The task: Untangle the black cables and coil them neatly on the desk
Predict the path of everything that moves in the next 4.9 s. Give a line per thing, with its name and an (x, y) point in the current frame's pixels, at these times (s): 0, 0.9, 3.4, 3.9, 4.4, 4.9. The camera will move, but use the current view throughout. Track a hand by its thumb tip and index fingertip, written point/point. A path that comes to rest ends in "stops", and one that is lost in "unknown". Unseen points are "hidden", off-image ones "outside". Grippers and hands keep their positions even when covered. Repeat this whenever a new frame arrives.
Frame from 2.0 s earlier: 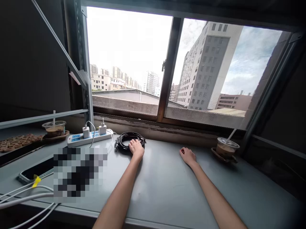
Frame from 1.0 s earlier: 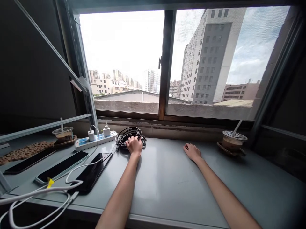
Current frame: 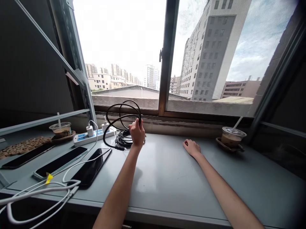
black HDMI cable: (122, 123) (124, 117) (176, 98) (168, 101) (171, 107) (166, 114)
left hand: (140, 121)/(141, 120) (133, 114)/(133, 113) (133, 72)/(144, 89) (137, 81)/(134, 81) (153, 91)/(156, 106) (166, 93)/(170, 116)
right hand: (184, 142)/(184, 145) (183, 142)/(184, 144) (261, 47)/(233, 57) (212, 82)/(202, 88) (194, 85)/(188, 81) (164, 112)/(164, 100)

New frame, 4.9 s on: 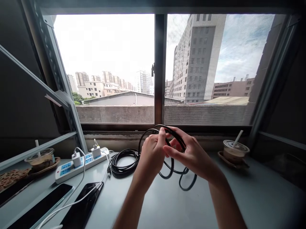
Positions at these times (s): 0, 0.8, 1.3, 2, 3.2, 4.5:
black HDMI cable: (168, 153) (183, 162) (170, 145) (188, 152) (198, 128) (181, 142)
left hand: (166, 127)/(173, 153) (173, 145)/(168, 125) (157, 128)/(149, 140) (176, 145)/(176, 164) unknown
right hand: (165, 150)/(164, 130) (185, 133)/(178, 125) (179, 133)/(179, 126) (186, 128)/(185, 125) (215, 119)/(218, 109) (185, 124)/(181, 121)

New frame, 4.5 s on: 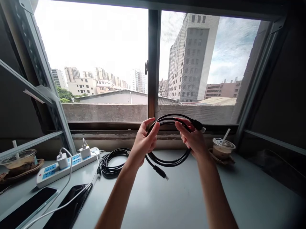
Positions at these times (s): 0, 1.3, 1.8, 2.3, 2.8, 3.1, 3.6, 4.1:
black HDMI cable: (171, 141) (141, 134) (148, 136) (151, 136) (156, 140) (167, 136) (161, 136) (157, 155)
left hand: (160, 123)/(158, 122) (131, 116)/(129, 130) (135, 119)/(133, 134) (141, 118)/(138, 131) (147, 119)/(145, 131) (161, 130)/(158, 133) (152, 132)/(150, 135) (149, 154)/(147, 155)
right hand: (175, 122)/(172, 120) (165, 126)/(158, 125) (162, 138)/(161, 140) (160, 135)/(162, 117) (169, 126)/(164, 114) (181, 122)/(176, 113) (171, 131)/(171, 123) (164, 152)/(165, 150)

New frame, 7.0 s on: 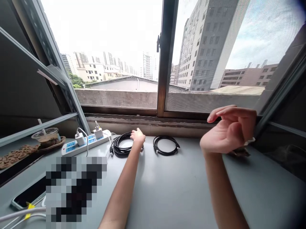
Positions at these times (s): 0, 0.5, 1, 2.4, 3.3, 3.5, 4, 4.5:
black HDMI cable: (124, 144) (126, 143) (126, 142) (132, 120) (158, 119) (153, 118) (144, 127) hidden
left hand: (146, 137)/(141, 131) (139, 133)/(135, 134) (134, 129)/(133, 130) (138, 110)/(142, 107) (131, 108)/(134, 112) (133, 124)/(128, 127) (132, 119)/(127, 126) (152, 107)/(138, 122)
right hand: (235, 122)/(220, 122) (227, 112)/(215, 118) (215, 109)/(205, 116) (163, 121)/(164, 121) (181, 107)/(174, 105) (184, 106)/(178, 102) (167, 119)/(164, 117) (152, 125)/(156, 115)

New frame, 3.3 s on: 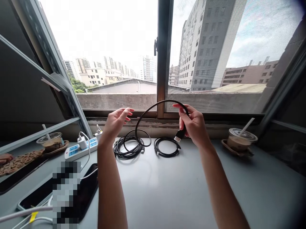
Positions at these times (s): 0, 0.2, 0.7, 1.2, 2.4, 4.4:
black HDMI cable: (146, 124) (144, 123) (138, 130) hidden (155, 136) (175, 136)
left hand: (129, 111)/(133, 115) (133, 126)/(129, 130) (132, 121)/(127, 129) (150, 109)/(136, 125) (136, 121)/(136, 121) (143, 141)/(142, 135)
right hand: (178, 109)/(172, 107) (181, 107)/(176, 104) (165, 121)/(163, 119) (151, 128)/(155, 117) (178, 109)/(176, 121) (209, 108)/(203, 117)

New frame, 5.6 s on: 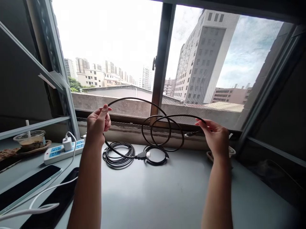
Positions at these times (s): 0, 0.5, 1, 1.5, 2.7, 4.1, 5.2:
black HDMI cable: (155, 128) (159, 154) (149, 162) (166, 154) (168, 141) (151, 140) (177, 153)
left hand: (110, 102)/(111, 111) (150, 132)/(129, 140) (142, 124)/(140, 129) (118, 121)/(116, 122) (161, 132)/(147, 135) (127, 116)/(124, 125) (155, 126)/(148, 128)
right hand: (198, 121)/(197, 121) (185, 121)/(179, 124) (179, 151)/(181, 151) (303, 145)/(282, 150) (220, 122)/(220, 121) (244, 128)/(242, 133) (217, 114)/(200, 126)

